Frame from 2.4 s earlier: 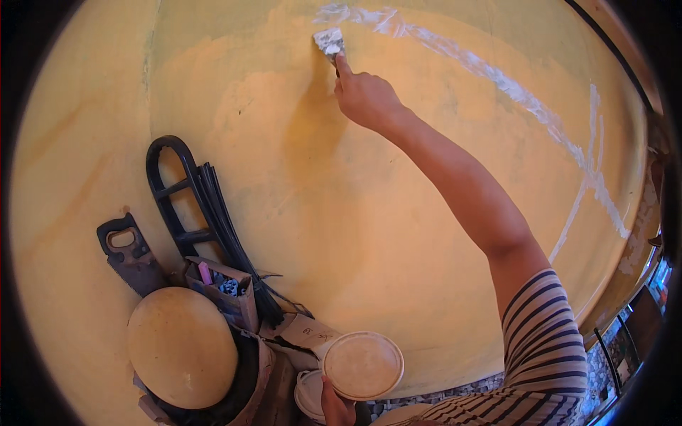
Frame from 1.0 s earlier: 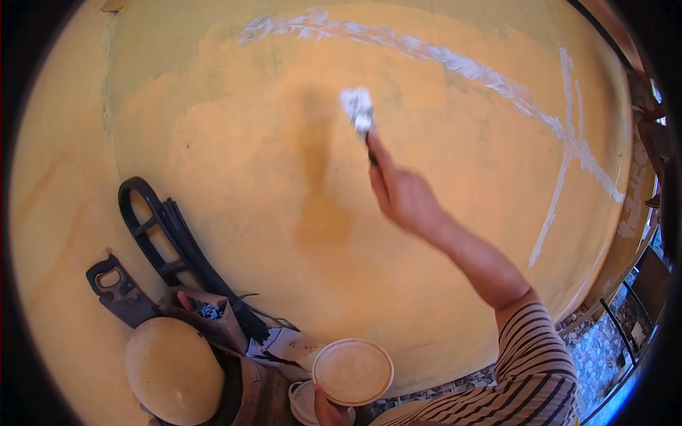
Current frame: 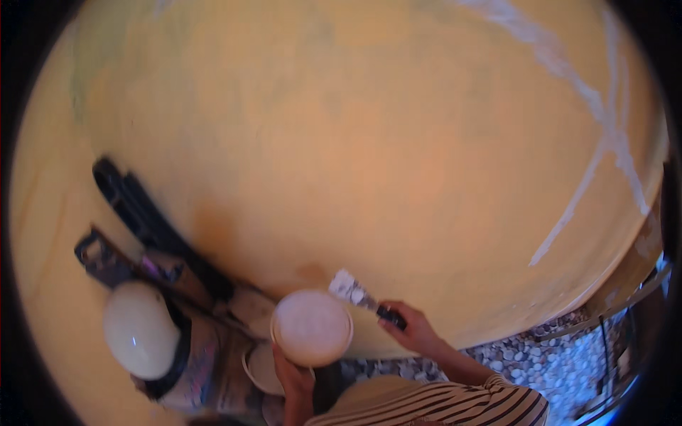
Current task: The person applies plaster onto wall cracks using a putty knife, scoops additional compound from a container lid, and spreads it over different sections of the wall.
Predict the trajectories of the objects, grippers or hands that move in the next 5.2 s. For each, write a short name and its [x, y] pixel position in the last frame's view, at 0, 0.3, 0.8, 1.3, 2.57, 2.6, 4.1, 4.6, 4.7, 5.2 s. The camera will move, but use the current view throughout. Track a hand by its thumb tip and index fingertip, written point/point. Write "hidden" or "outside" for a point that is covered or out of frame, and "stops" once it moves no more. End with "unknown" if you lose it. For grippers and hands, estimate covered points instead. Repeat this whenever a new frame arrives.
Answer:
putty knife with black handle: [365, 300] [376, 295] [372, 307] [368, 297] [368, 298] [376, 293] hidden outside hidden outside
round white container lid: [311, 328] [309, 314] [316, 319] [340, 328] [348, 331] [351, 329] [351, 333] [354, 333] stops
left hand: [273, 345]/[287, 329] [271, 334]/[283, 321] [280, 341]/[294, 329] [297, 346]/[312, 334] [303, 340]/[321, 324] [306, 340]/[323, 323] [331, 356]/[326, 341] [318, 346]/[333, 337] [314, 343]/[334, 335] [328, 349]/[337, 338]
right hand: [383, 323]/[384, 305] [397, 308]/[394, 292] [398, 309]/[389, 296] [395, 294]/[384, 284] [405, 293]/[391, 281] [411, 292]/[397, 278] unknown

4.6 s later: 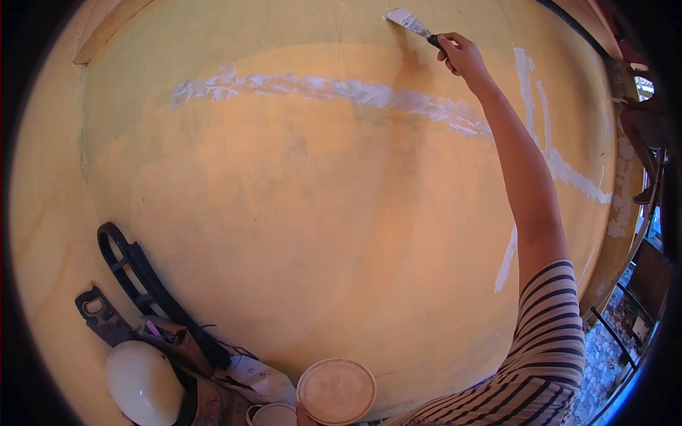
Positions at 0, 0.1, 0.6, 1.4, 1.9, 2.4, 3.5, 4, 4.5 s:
putty knife with black handle: [422, 31] [427, 26] [414, 34] [416, 28] [422, 52] [432, 66] [436, 82] [448, 81] [430, 74]
round white container lid: [336, 391] [336, 391] [339, 391] [345, 388] [345, 386] [351, 386] stops
left hand: [306, 405]/[319, 397] [303, 404]/[320, 397] [315, 404]/[322, 396] [316, 402]/[325, 395] [314, 397]/[325, 391] [315, 395]/[327, 390] [317, 389]/[330, 384] stops
right hand: [440, 39]/[437, 40] [442, 37]/[438, 39] [432, 42]/[428, 43] [434, 35]/[432, 38] [444, 58]/[442, 61] [451, 68]/[449, 71] [458, 90]/[456, 90] [468, 85]/[464, 86] [457, 72]/[456, 73]

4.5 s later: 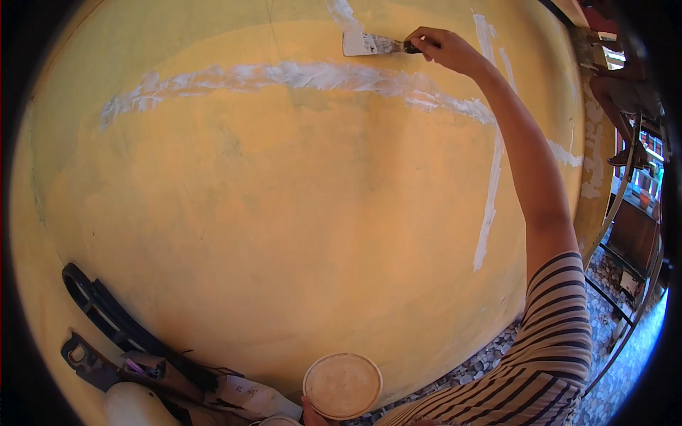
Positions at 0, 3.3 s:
putty knife with black handle: [386, 46] outside
right hand: [417, 41]/[416, 44] [334, 2]/outside

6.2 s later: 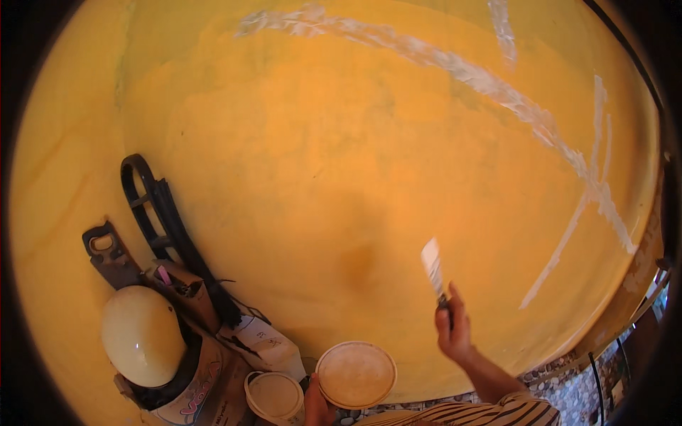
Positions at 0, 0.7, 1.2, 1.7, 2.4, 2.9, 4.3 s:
putty knife with black handle: [437, 283] [353, 300] [275, 41] [304, 26] [367, 20] [340, 11] [536, 98]
right hand: [443, 311]/[454, 284] [375, 319]/[369, 300] [307, 51]/[297, 40] [336, 28]/[327, 19] [406, 30]/[393, 18] [375, 13]/[367, 9] [563, 112]/[554, 99]

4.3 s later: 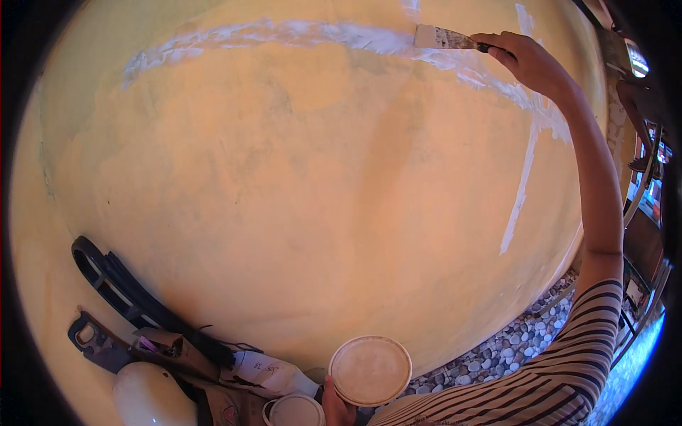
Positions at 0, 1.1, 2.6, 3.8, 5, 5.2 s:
putty knife with black handle: [455, 40] [366, 51] [492, 95] [481, 103] [448, 289] [421, 297]
round white container lid: hidden hidden hidden hidden [389, 355] [378, 365]
right hand: [490, 47]/[477, 36] [419, 65]/[398, 47] [519, 118]/[510, 102] [509, 133]/[503, 117] [462, 303]/[457, 298] [439, 311]/[431, 309]

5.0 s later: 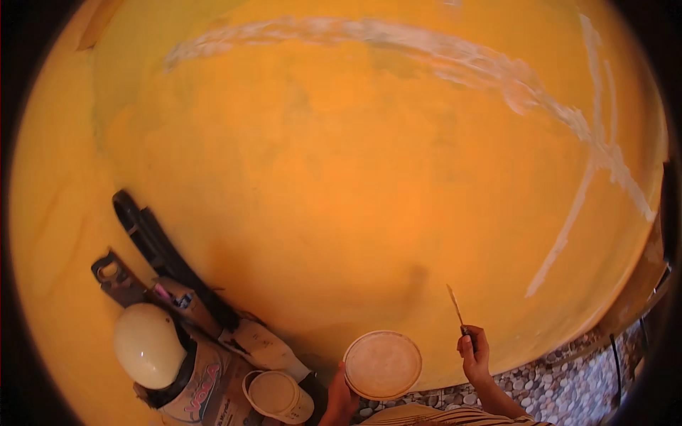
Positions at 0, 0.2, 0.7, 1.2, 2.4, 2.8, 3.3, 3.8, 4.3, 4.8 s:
putty knife with black handle: [459, 317] [430, 317] [363, 339] [363, 345] [380, 341] [400, 337] [408, 370] [439, 374] [421, 371] [371, 365]
round white container lid: [383, 364] [367, 370] [325, 387] [322, 393] [310, 397] [291, 393] [325, 378] [385, 363] [361, 366] [311, 412]
left hand: [341, 364]/[359, 358] [325, 375]/[342, 367] [286, 400]/[300, 390] [288, 410]/[298, 399] [273, 414]/[283, 401] [253, 408]/[262, 396] [284, 381]/[298, 373] [338, 360]/[355, 354] [318, 380]/[332, 370] outside/[287, 422]
right hand: [468, 336]/[465, 329] [442, 337]/[436, 332] [382, 349]/[373, 350] [381, 352]/[373, 357] [395, 351]/[386, 354] [414, 346]/[405, 349] [424, 376]/[425, 379] [446, 382]/[449, 385] [429, 373]/[431, 374] [387, 367]/[386, 371]

